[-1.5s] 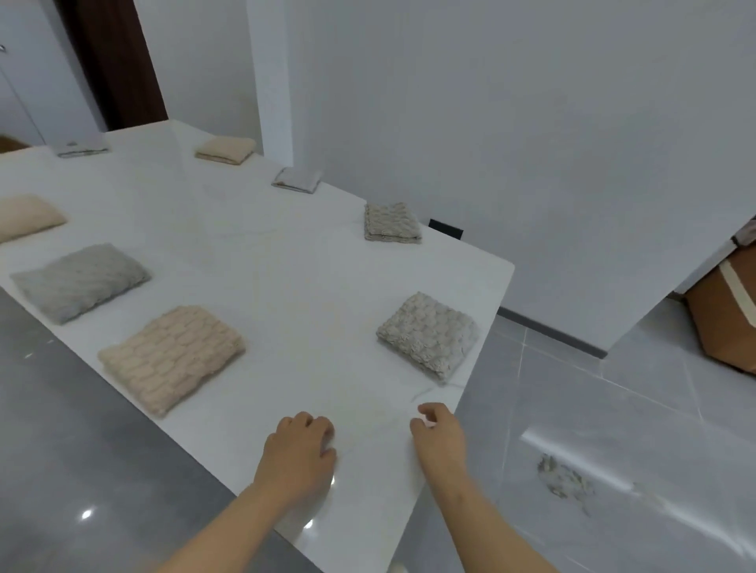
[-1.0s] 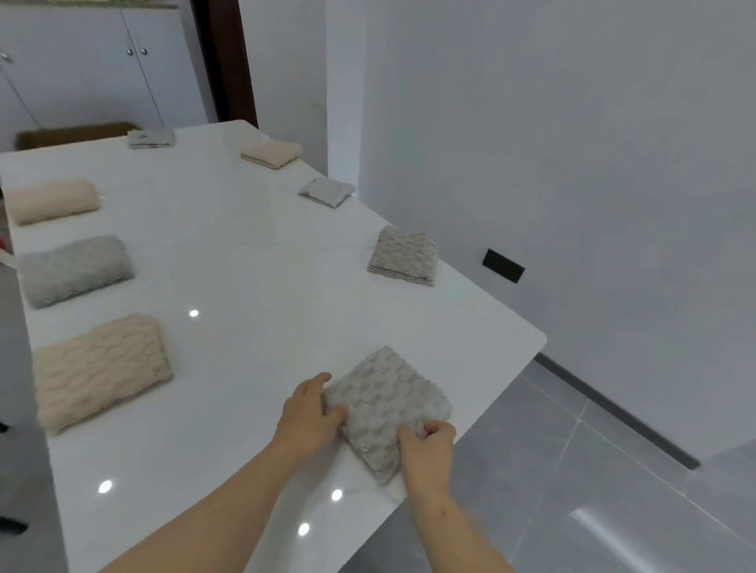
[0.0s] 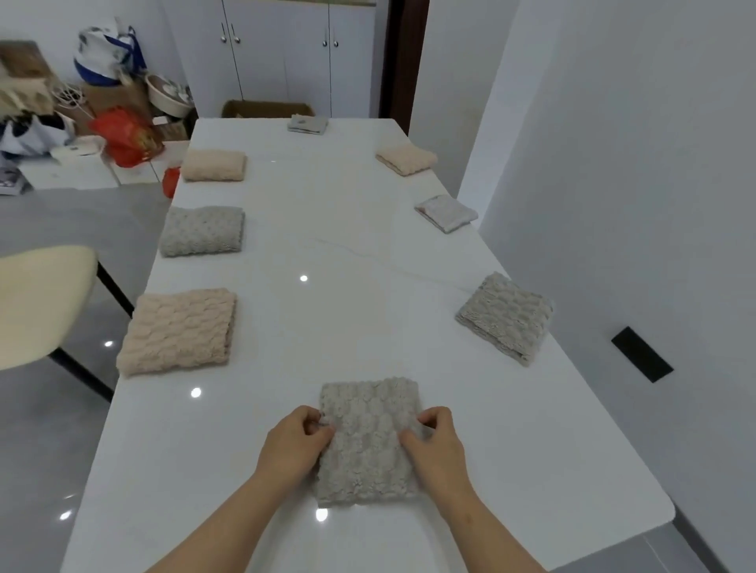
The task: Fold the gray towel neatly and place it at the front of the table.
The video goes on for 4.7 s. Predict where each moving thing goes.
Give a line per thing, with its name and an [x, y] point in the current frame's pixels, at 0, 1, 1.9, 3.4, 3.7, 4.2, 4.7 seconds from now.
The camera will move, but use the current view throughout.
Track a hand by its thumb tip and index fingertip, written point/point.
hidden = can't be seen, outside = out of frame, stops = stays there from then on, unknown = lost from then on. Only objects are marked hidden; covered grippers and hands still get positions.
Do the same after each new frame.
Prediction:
gray textured towel: [367, 439] [386, 420] [378, 419] [404, 382] stops
left hand: [331, 422]/[329, 424] [338, 400]/[341, 406] [343, 406]/[337, 377] [612, 375]/[600, 365] [628, 355]/[614, 347] [584, 273]/[576, 281] [499, 298]/[467, 289]
right hand: [403, 430]/[415, 419] [418, 402]/[421, 385] [398, 410]/[396, 369] [655, 387]/[636, 380] [678, 362]/[655, 355] [607, 275]/[590, 274] [523, 285]/[497, 268]

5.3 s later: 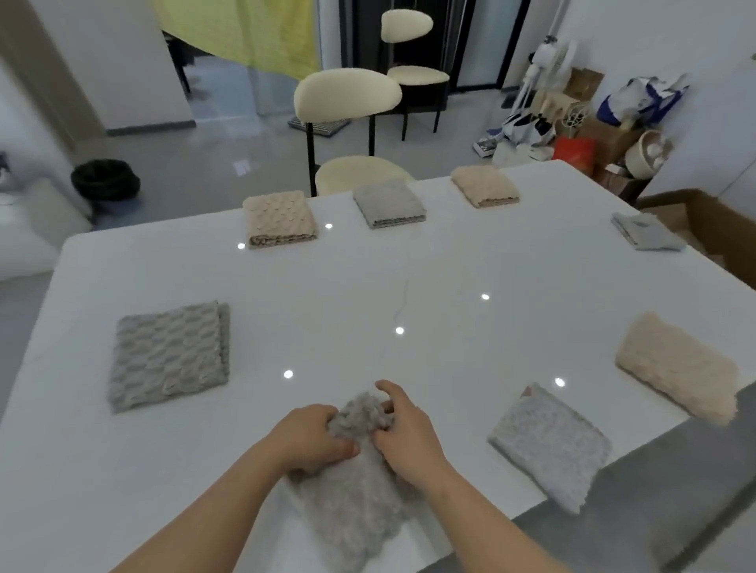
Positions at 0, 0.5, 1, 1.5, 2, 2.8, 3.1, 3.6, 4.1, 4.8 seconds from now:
gray textured towel: [357, 479] [341, 408] [348, 409] [344, 421] [344, 429] [347, 433] [349, 431] [304, 443] stops
light gray speckled towel: [550, 445] [550, 445] [550, 445] [550, 445] [550, 445] [550, 445] [550, 445] [550, 445] [560, 444] [535, 406]
left hand: [358, 445]/[342, 437] [322, 392]/[308, 397] [315, 407]/[290, 402] [300, 428]/[317, 422] [323, 441]/[316, 429] [321, 445]/[308, 431] [325, 421]/[309, 398] [483, 388]/[460, 367] [521, 401]/[483, 388] [495, 387]/[477, 385]
right hand: [379, 424]/[373, 377] [383, 398]/[392, 366] [387, 401]/[391, 395] [389, 408]/[397, 416] [392, 417]/[407, 425] [390, 422]/[403, 433] [394, 407]/[398, 393] [512, 377]/[500, 364] [537, 414]/[509, 375] [525, 379]/[538, 379]

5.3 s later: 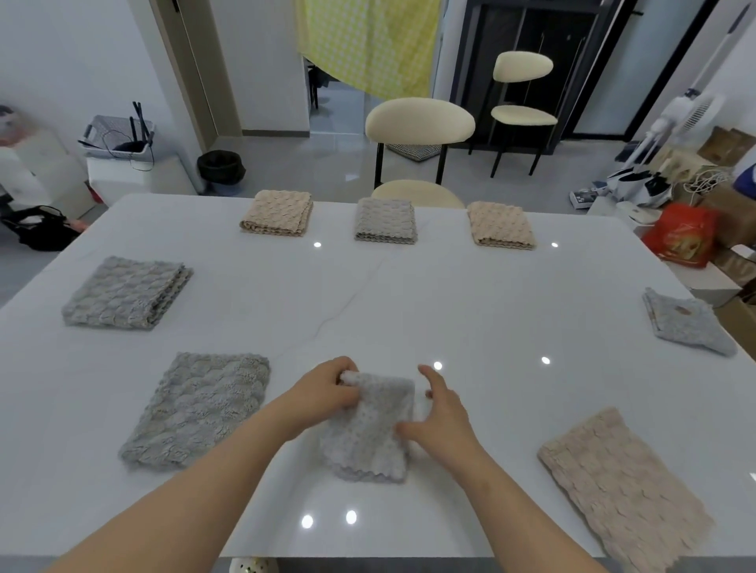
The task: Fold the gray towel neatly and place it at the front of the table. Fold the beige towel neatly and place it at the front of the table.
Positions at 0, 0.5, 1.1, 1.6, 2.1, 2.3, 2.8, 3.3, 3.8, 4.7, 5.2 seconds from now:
light gray speckled towel: [369, 425] [377, 398] [376, 401] [377, 406] [379, 413] [379, 411] [387, 414] stops
beige textured towel: [625, 490] [625, 490] [625, 490] [625, 490] [625, 490] [625, 490] [625, 490] [577, 505] [575, 498] [543, 436] [542, 411]
left hand: [355, 394]/[356, 390] [358, 398]/[350, 395] [356, 408]/[354, 379] [362, 422]/[346, 371] [362, 435]/[348, 378] [361, 437]/[349, 383] [400, 391]/[408, 379] [551, 432]/[541, 419] [584, 451]/[572, 442] [543, 413]/[528, 403] [518, 407]/[520, 416]
right hand: [395, 422]/[415, 363] [399, 389]/[402, 392] [402, 416]/[390, 399] [400, 417]/[397, 382] [400, 429]/[399, 391] [399, 428]/[406, 390] [460, 419]/[453, 411] [611, 429]/[597, 410] [610, 437]/[603, 417] [611, 422]/[617, 419] [605, 426]/[614, 398]

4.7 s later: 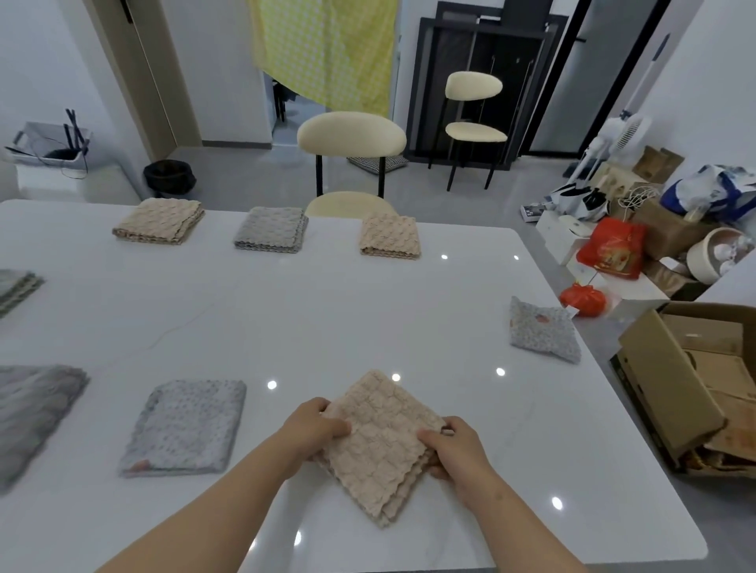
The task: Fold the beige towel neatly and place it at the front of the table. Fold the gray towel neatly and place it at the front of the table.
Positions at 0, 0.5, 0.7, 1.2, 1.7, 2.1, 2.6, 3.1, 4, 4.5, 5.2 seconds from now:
beige textured towel: [379, 445] [380, 421] [388, 422] [390, 427] [389, 432] [388, 435] [392, 434] [399, 431] stops
left hand: [351, 421]/[344, 412] [332, 416]/[331, 425] [349, 408]/[336, 406] [355, 431]/[359, 399] [355, 439]/[359, 411] [355, 445]/[359, 417] [370, 380]/[374, 363] [421, 368]/[416, 358] [580, 451]/[547, 437] [563, 383]/[539, 382] [546, 344]/[554, 342]
right hand: [417, 430]/[423, 426] [407, 433]/[437, 405] [421, 436]/[434, 408] [421, 443]/[429, 419] [420, 442]/[431, 424] [418, 446]/[428, 424] [434, 408]/[442, 388] [458, 376]/[448, 359] [583, 437]/[552, 429] [562, 347]/[540, 350] [532, 320]/[516, 324]

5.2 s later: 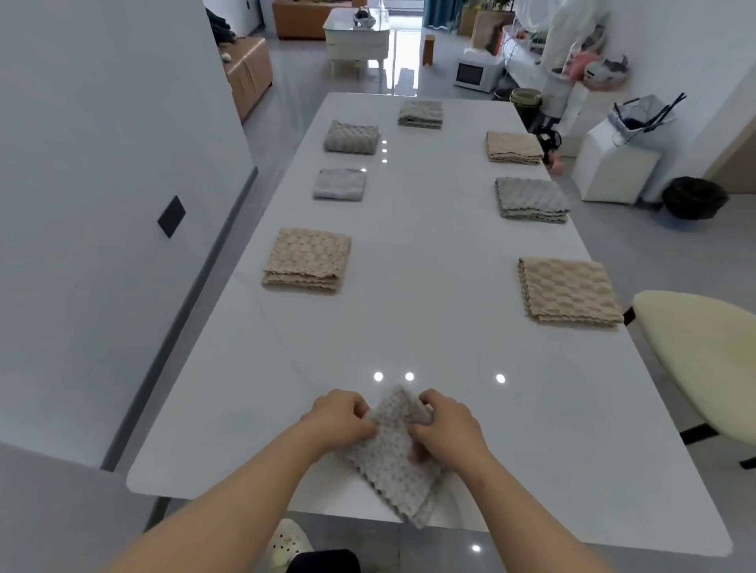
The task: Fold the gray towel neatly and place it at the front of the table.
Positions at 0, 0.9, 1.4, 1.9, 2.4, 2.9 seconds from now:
gray speckled towel with orange patch: [397, 455] [400, 450] [407, 414] [409, 406] [409, 382] [419, 342]
left hand: [374, 425]/[368, 425] [381, 420]/[389, 402] [383, 421]/[379, 409] [379, 416]/[385, 410] [385, 383]/[393, 362] [403, 350]/[403, 315]
right hand: [414, 420]/[413, 403] [424, 418]/[427, 392] [430, 394]/[428, 403] [437, 392]/[436, 403] [447, 393]/[440, 387] [450, 354]/[440, 343]

